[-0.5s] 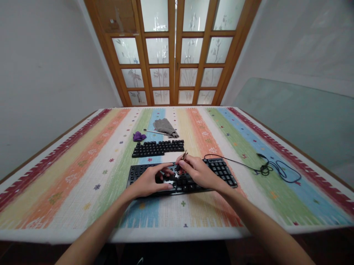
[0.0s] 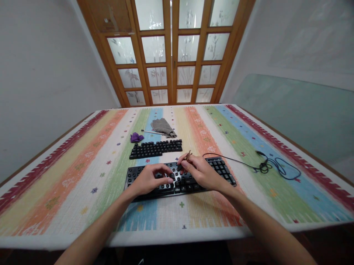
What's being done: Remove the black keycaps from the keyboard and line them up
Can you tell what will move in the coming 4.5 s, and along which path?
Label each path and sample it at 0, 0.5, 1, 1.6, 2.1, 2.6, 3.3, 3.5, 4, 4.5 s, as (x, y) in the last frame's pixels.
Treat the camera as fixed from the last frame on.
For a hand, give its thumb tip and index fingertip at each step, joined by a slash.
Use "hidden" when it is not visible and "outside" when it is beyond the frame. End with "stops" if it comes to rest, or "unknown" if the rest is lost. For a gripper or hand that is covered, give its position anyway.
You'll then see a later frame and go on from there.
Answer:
thin metal keycap puller: (187, 156) (188, 157) (191, 158) (190, 159) (190, 160) (188, 169) (181, 172) (179, 165) (180, 158) (186, 154)
small black keycap: (172, 176) (166, 158) (163, 154) stops
left hand: (173, 180)/(171, 175) (166, 161)/(165, 160) (164, 156)/(165, 156) (164, 154)/(165, 156) (165, 154)/(167, 154) (161, 169)/(163, 167) (162, 183)/(164, 178) (162, 183)/(164, 178) (163, 182)/(165, 177) (177, 184)/(176, 169)
right hand: (181, 162)/(179, 168) (183, 163)/(181, 168) (186, 164)/(184, 170) (186, 165)/(184, 171) (185, 166)/(184, 173) (186, 174)/(183, 178) (179, 176)/(177, 180) (176, 172)/(176, 177) (176, 163)/(178, 169) (182, 160)/(179, 166)

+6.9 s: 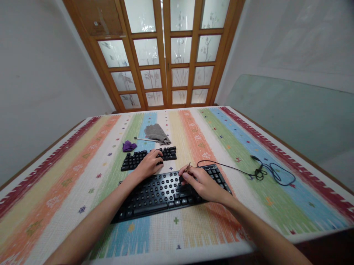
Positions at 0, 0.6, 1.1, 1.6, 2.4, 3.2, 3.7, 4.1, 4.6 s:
thin metal keycap puller: (188, 167) (187, 169) (188, 171) (190, 180) (175, 175) (186, 167) (190, 168) (194, 169) (195, 170)
small black keycap: hidden hidden hidden hidden hidden (174, 176) (168, 175) (165, 163) (165, 161)
left hand: (163, 164)/(163, 165) (162, 165)/(161, 164) (161, 164)/(161, 164) (158, 175)/(159, 174) (160, 195)/(164, 188) (175, 198)/(174, 180) (168, 177)/(168, 175) (165, 165)/(166, 166) (165, 163)/(165, 165)
right hand: (182, 173)/(180, 179) (182, 175)/(180, 181) (184, 177)/(183, 184) (185, 185)/(183, 189) (173, 181)/(175, 188) (181, 175)/(176, 179) (184, 175)/(182, 180) (189, 176)/(186, 181) (191, 177)/(188, 182)

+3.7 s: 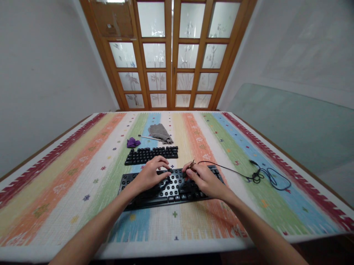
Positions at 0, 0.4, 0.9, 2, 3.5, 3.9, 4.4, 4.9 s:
thin metal keycap puller: (191, 165) (196, 166) (197, 167) (199, 168) (205, 172) stops
small black keycap: (170, 171) (167, 161) (167, 159) (166, 160) hidden hidden hidden hidden
left hand: (170, 173)/(170, 171) (167, 162)/(168, 164) (167, 161)/(167, 163) (166, 161)/(168, 160) (134, 164)/(130, 158) (133, 164)/(129, 156) stops
right hand: (186, 170)/(183, 176) (190, 172)/(187, 177) (192, 173)/(189, 177) (194, 173)/(191, 177) (201, 177)/(202, 185) (200, 177)/(201, 186) (199, 178)/(201, 188) (199, 179)/(203, 189)

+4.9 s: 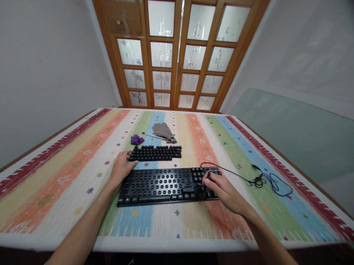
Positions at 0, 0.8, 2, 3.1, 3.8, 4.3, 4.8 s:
thin metal keycap puller: (209, 175) (209, 176) (191, 186) (191, 186) (185, 161) (183, 158) (183, 157)
long black keycap: (188, 190) (188, 190) (188, 190) (188, 189) (178, 160) stops
left hand: (137, 161)/(132, 152) (136, 161)/(132, 153) (186, 194)/(185, 192) (186, 190)/(184, 190) (159, 163)/(160, 161) (167, 164)/(167, 164) (170, 166)/(171, 165)
right hand: (204, 179)/(207, 189) (205, 180)/(207, 190) (193, 193)/(194, 192) (193, 191)/(192, 188) (183, 162)/(183, 162) (182, 161)/(183, 162) (182, 160)/(182, 159)

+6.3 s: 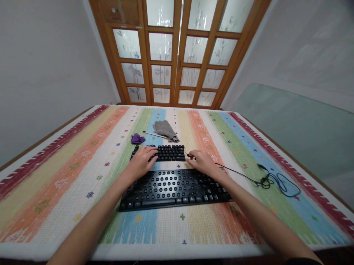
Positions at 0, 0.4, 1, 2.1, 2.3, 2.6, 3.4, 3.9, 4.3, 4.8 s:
thin metal keycap puller: (189, 156) (194, 159) (191, 168) (192, 171) (192, 171) (192, 171) (193, 172) (168, 176) (133, 186) hidden
left hand: (157, 157)/(158, 154) (128, 161)/(127, 154) (144, 168)/(146, 165) (160, 167)/(160, 166) (160, 167)/(160, 165) (159, 167)/(160, 166) (146, 169)/(148, 165) (121, 198)/(125, 193) (121, 213)/(123, 205) (120, 209)/(126, 204)
right hand: (189, 159)/(190, 160) (192, 161)/(193, 165) (190, 171)/(191, 175) (191, 174)/(191, 177) (190, 175)/(191, 177) (190, 175)/(191, 178) (191, 176)/(191, 177) (161, 184)/(168, 188) (128, 194)/(134, 199) (125, 210)/(127, 200)

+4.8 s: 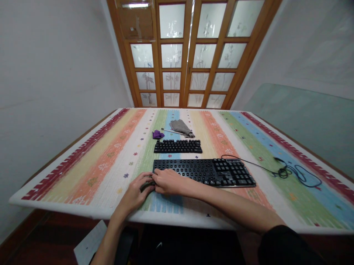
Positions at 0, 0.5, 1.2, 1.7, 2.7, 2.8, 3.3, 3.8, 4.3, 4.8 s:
black modifier keycap: hidden hidden (150, 182) (150, 183) (152, 154) stops
left hand: (152, 186)/(156, 182) (150, 187)/(156, 181) (148, 186)/(155, 181) (148, 186)/(155, 182) (152, 156)/(152, 155) stops
right hand: (155, 187)/(156, 181) (155, 188)/(154, 182) (154, 185)/(155, 184) (154, 185)/(154, 184) (190, 155)/(192, 156) (194, 154)/(196, 154) (202, 151)/(204, 153) (204, 152)/(205, 153) (202, 153)/(204, 153) (200, 152)/(204, 153)

